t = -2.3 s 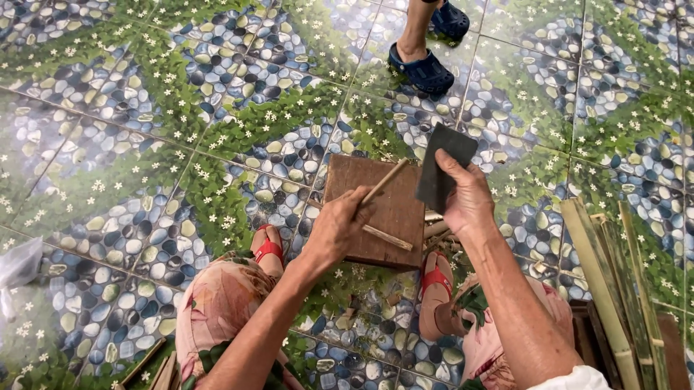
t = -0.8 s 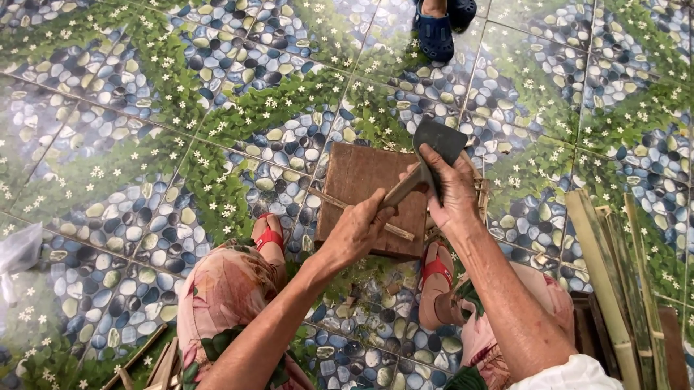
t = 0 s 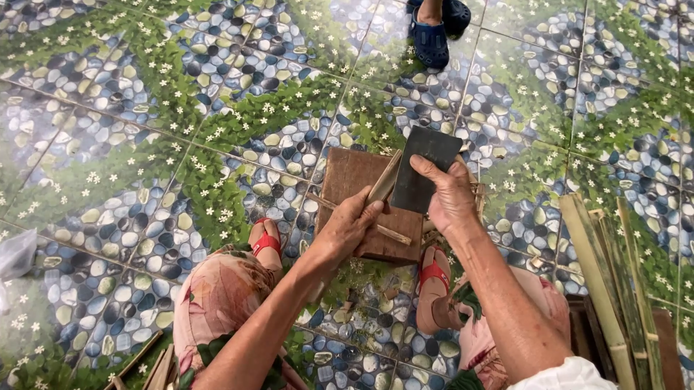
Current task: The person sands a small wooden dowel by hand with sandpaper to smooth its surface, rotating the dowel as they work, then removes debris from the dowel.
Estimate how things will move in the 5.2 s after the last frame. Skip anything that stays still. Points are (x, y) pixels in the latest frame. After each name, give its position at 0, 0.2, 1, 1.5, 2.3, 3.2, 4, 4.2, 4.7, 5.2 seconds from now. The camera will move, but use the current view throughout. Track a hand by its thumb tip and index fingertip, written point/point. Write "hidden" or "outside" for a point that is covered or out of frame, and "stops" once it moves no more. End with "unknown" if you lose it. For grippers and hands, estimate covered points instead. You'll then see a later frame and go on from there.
brown wooden dowel: (361, 220) (366, 213) (344, 205) (326, 203) (333, 200) (342, 183) (344, 179) (343, 174) (327, 166) (357, 228)
dark sandpaper sheet: (424, 170) (425, 168) (409, 198) (345, 266) (354, 253) (379, 224) (379, 219) (378, 215) (366, 222) (394, 198)
left hand: (379, 202)/(380, 215) (381, 203)/(379, 217) (353, 181)/(363, 174) (312, 162)/(310, 142) (301, 155)/(313, 154) (291, 155)/(294, 144) (303, 158)/(305, 152) (309, 159)/(309, 154) (335, 175)/(338, 170) (376, 214)/(376, 217)
right hand: (415, 157)/(423, 153) (414, 157)/(420, 156) (385, 197)/(391, 176) (337, 272)/(338, 257) (350, 256)/(348, 246) (371, 225)/(378, 217) (372, 212)/(380, 214) (368, 215)/(377, 198) (357, 220)/(359, 206) (381, 184)/(392, 174)

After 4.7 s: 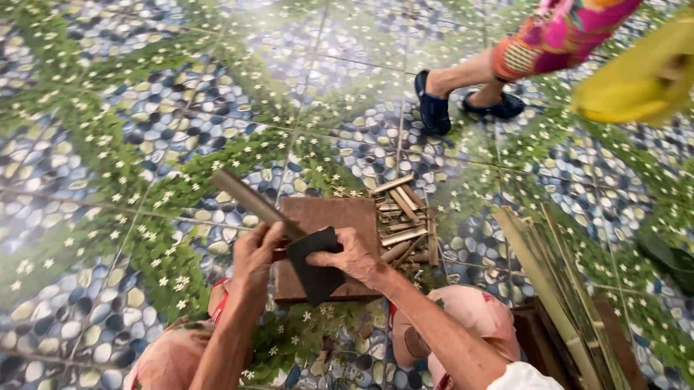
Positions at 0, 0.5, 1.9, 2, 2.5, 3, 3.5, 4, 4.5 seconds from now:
brown wooden dowel: (271, 217) (307, 272) (330, 238) (332, 240) (324, 237) (325, 235) (327, 236) (319, 234) (288, 233)
dark sandpaper sheet: (316, 264) (339, 237) (377, 211) (380, 206) (355, 225) (357, 227) (377, 203) (374, 208) (370, 212)
left hand: (280, 224)/(284, 218) (323, 255)/(325, 258) (324, 260)/(329, 246) (329, 263)/(328, 247) (318, 257)/(322, 226) (323, 253)/(330, 256) (328, 249)/(316, 238) (322, 247)/(314, 249) (287, 227)/(296, 224)
right hand: (306, 264)/(307, 250) (324, 225)/(334, 215) (365, 193)/(380, 193) (370, 192)/(381, 190) (339, 215)/(351, 201) (342, 217)/(353, 198) (364, 190)/(377, 182) (369, 195)/(374, 187) (360, 205)/(367, 189)

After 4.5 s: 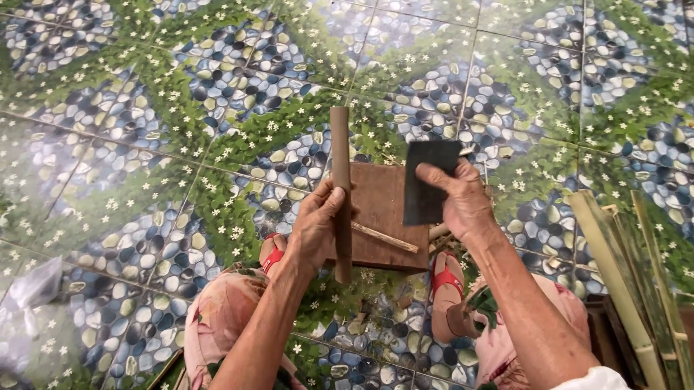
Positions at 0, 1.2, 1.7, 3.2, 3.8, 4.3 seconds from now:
brown wooden dowel: (342, 195) (338, 191) (339, 193) (348, 207) stops
dark sandpaper sheet: (430, 182) (377, 228) (377, 229) (381, 225) (388, 224) (393, 220)
left hand: (342, 189)/(350, 187) (340, 187)/(341, 186) (341, 191)/(342, 191) (344, 191)/(345, 196) (348, 196)/(349, 204) (351, 197)/(351, 204)
right hand: (420, 173)/(429, 156) (354, 222)/(357, 220) (357, 223)/(360, 221) (360, 222)/(369, 220) (361, 213)/(367, 216) (376, 196)/(377, 202)

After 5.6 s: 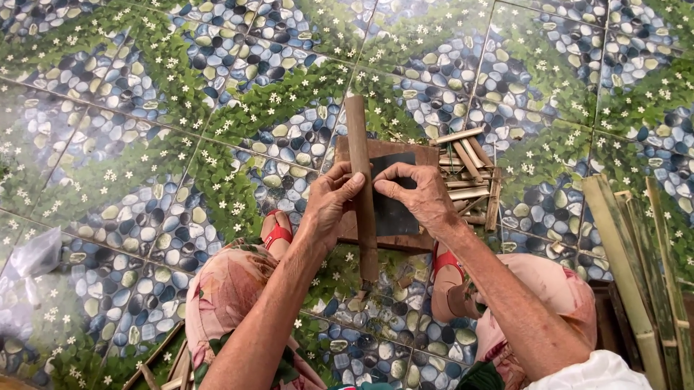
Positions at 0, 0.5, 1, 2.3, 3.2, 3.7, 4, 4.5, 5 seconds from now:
brown wooden dowel: (362, 190) (368, 191) (359, 194) (390, 178) (396, 183) (397, 183) (398, 185) (397, 179) (402, 184)
dark sandpaper sheet: (395, 194) (404, 188) (433, 168) (435, 163) (440, 168) (441, 158) (443, 169) (442, 164) (449, 162)
left hand: (362, 174)/(365, 170) (369, 178)/(370, 175) (368, 178)/(369, 185) (383, 190)/(379, 195) (381, 195)/(375, 209) (386, 193)/(379, 206) (381, 194)/(379, 210) (382, 190)/(379, 204) (387, 193)/(386, 207)
right hand: (378, 184)/(378, 186) (388, 176)/(389, 176) (418, 163)/(450, 109) (428, 146)/(431, 144) (433, 154)/(413, 149) (433, 146)/(419, 152) (437, 156)/(417, 152) (434, 151)/(415, 144) (437, 149)/(426, 143)

